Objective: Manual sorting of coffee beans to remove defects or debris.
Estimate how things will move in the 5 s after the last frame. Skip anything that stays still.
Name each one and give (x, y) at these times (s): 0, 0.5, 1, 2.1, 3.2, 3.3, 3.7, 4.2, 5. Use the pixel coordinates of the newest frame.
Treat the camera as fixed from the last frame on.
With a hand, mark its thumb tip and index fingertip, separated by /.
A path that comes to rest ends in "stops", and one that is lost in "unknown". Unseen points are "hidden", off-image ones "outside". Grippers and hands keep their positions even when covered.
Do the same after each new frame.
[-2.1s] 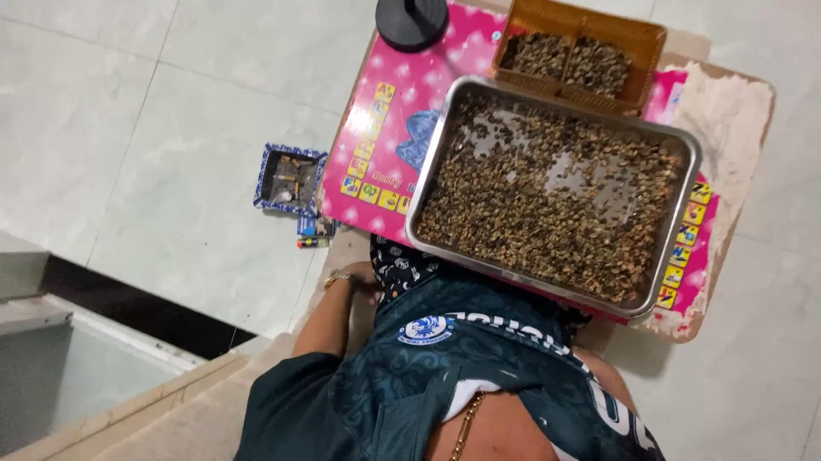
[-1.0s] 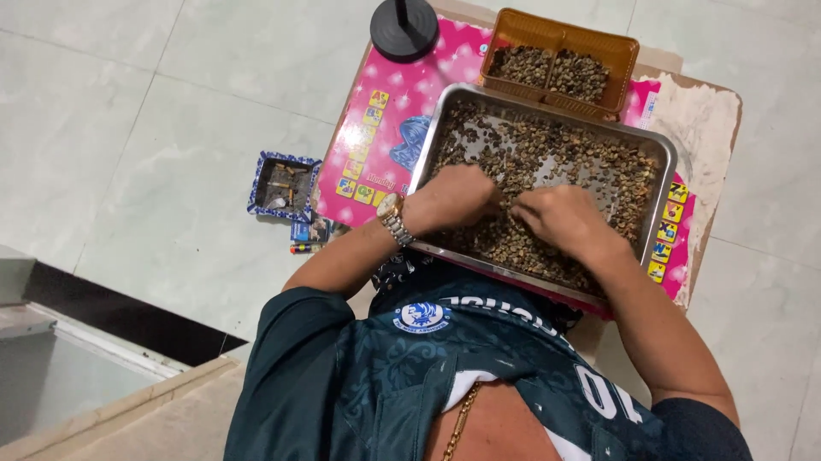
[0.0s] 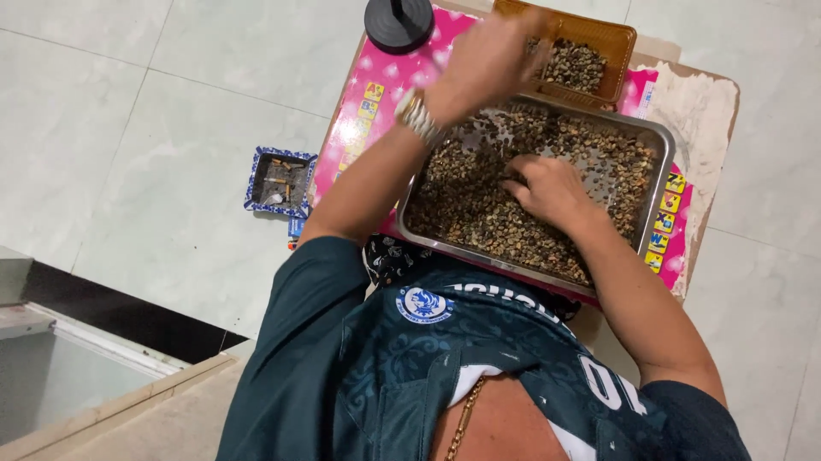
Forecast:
left hand: (544, 42)/(544, 29) (487, 185)/(479, 181) (496, 138)/(489, 149) (474, 191)/(471, 189) (488, 127)/(499, 114) (477, 160)/(484, 148) (477, 226)/(478, 208) (486, 186)/(494, 184) (477, 209)/(474, 206)
right hand: (509, 185)/(515, 172) (513, 181)/(517, 176) (524, 168)/(517, 166) (539, 101)/(533, 87) (555, 121)/(551, 116) (570, 78)/(572, 71) (517, 190)/(518, 164) (520, 198)/(518, 194) (513, 203)/(514, 202)

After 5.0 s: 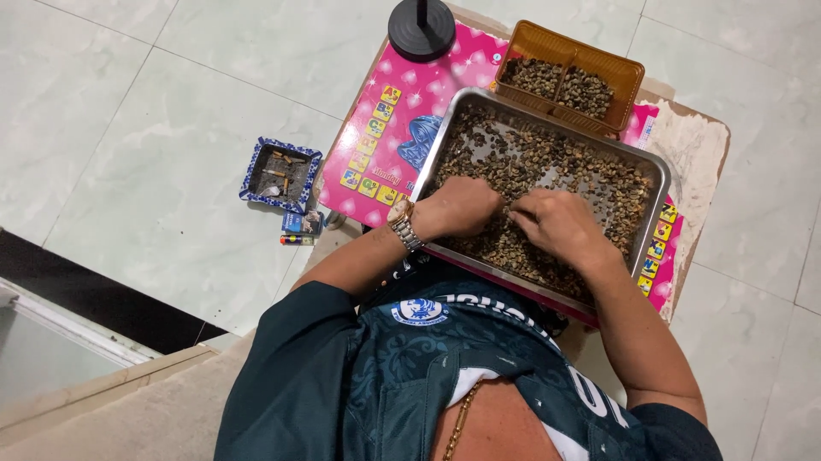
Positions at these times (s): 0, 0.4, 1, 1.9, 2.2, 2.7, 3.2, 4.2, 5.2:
left hand: (480, 216)/(477, 213) (497, 187)/(497, 191) (543, 101)/(551, 97) (485, 194)/(483, 198) (546, 70)/(542, 89) (481, 217)/(468, 199) (490, 195)/(482, 201) (480, 226)/(477, 215) (521, 136)/(538, 123)
right hand: (517, 213)/(517, 212) (522, 199)/(531, 206) (593, 101)/(587, 82) (538, 212)/(533, 203) (535, 217)/(525, 206) (603, 67)/(594, 64) (531, 244)/(529, 222) (596, 78)/(593, 67) (536, 238)/(536, 239)

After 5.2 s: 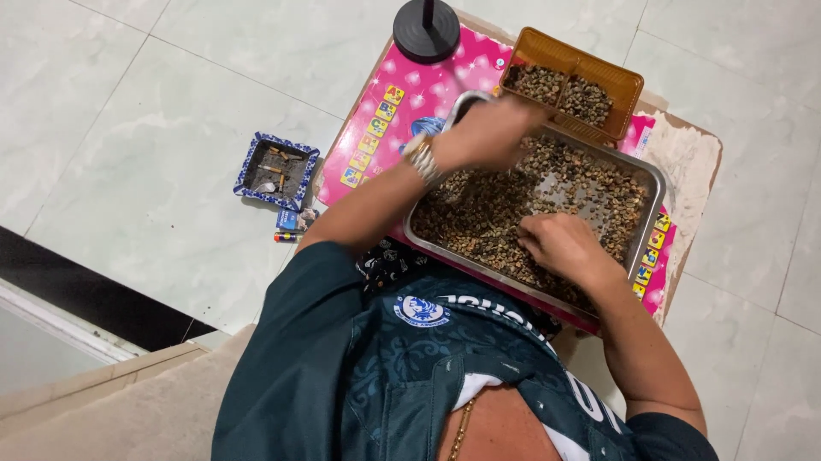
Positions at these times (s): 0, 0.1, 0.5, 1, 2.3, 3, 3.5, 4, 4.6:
left hand: (519, 138)/(536, 127) (484, 188)/(484, 186) (486, 214)/(483, 215) (491, 211)/(486, 210) (478, 209)/(475, 202) (477, 217)/(473, 213) (549, 81)/(545, 97) (497, 175)/(495, 172) (484, 200)/(484, 201)
right hand: (529, 240)/(529, 241) (523, 250)/(528, 241) (521, 225)/(522, 229) (591, 77)/(603, 59) (569, 131)/(569, 135) (522, 240)/(520, 221) (518, 231)/(522, 228) (594, 90)/(590, 103) (523, 236)/(524, 217)

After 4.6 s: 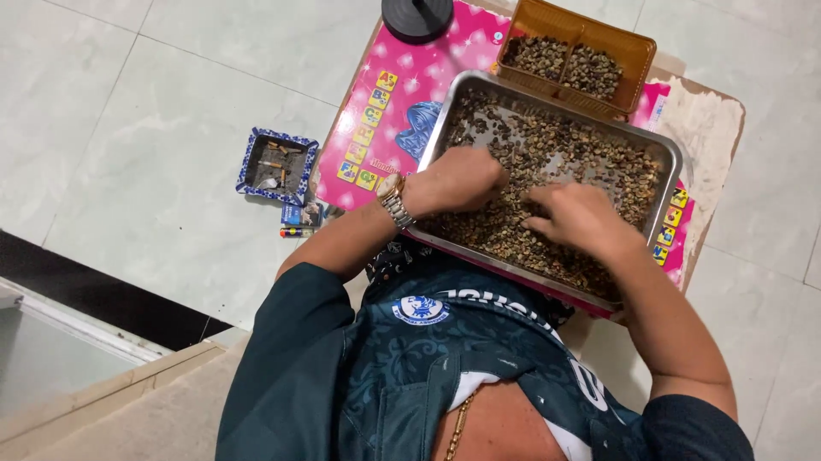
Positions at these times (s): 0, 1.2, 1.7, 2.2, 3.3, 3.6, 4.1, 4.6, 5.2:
left hand: (492, 189)/(491, 190) (492, 197)/(491, 197) (503, 155)/(501, 163) (552, 60)/(550, 67) (471, 210)/(471, 205) (484, 177)/(481, 184) (582, 22)/(574, 30) (491, 200)/(483, 189) (494, 197)/(484, 198)
right hand: (534, 225)/(535, 204) (538, 215)/(540, 212) (538, 215)/(538, 214) (604, 57)/(593, 51) (536, 185)/(531, 181) (535, 227)/(535, 213) (540, 209)/(550, 209) (605, 61)/(610, 34) (531, 232)/(526, 225)

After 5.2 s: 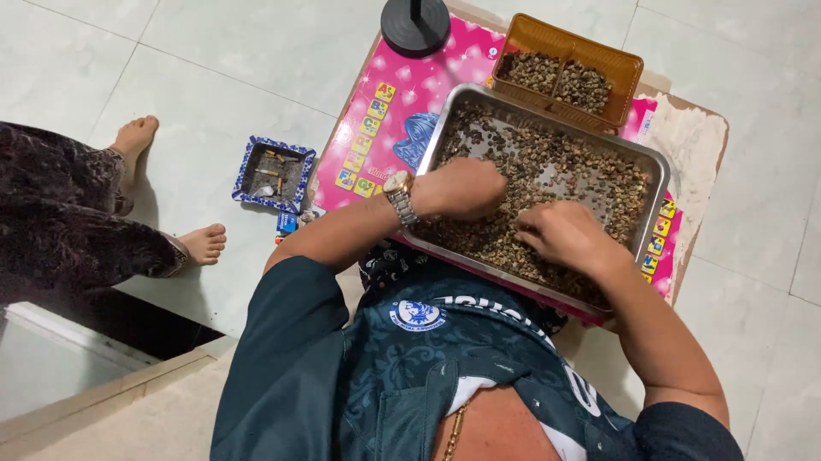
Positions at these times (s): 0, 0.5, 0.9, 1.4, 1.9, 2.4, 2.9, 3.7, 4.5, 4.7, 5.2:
left hand: (489, 200)/(479, 201) (574, 47)/(581, 40) (496, 185)/(502, 176) (484, 195)/(494, 171) (492, 208)/(490, 208) (513, 174)/(510, 173) (523, 166)/(522, 153) (551, 82)/(543, 88) (526, 171)/(524, 167) (530, 158)/(528, 154) (530, 144)/(532, 137)
right hand: (525, 235)/(521, 228) (527, 223)/(524, 220) (591, 107)/(587, 114) (550, 193)/(559, 168) (520, 229)/(515, 217) (529, 189)/(530, 186) (540, 167)/(556, 194) (526, 172)/(533, 174) (543, 167)/(546, 165) (543, 172)/(547, 166) (537, 180)/(542, 174)

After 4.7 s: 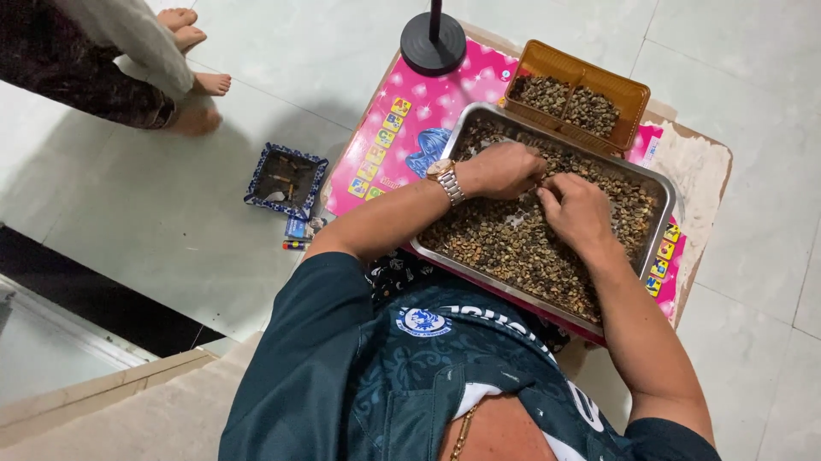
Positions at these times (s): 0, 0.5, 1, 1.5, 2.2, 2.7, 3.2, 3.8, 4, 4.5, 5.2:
left hand: (533, 181)/(530, 178) (533, 168)/(535, 162) (540, 161)/(539, 159) (540, 162)/(539, 160) (541, 155)/(538, 152) (575, 74)/(577, 54) (514, 187)/(511, 187) (571, 67)/(569, 73) (550, 104)/(544, 117) (486, 234)/(488, 221) (264, 216)/(263, 222)
right hand: (544, 196)/(549, 190) (539, 203)/(543, 197) (538, 201)/(544, 188) (545, 191)/(546, 187) (531, 202)/(536, 199) (521, 208)/(529, 204) (543, 185)/(547, 188) (516, 214)/(529, 197) (518, 217)/(527, 210) (579, 120)/(579, 128) (570, 218)/(577, 203)

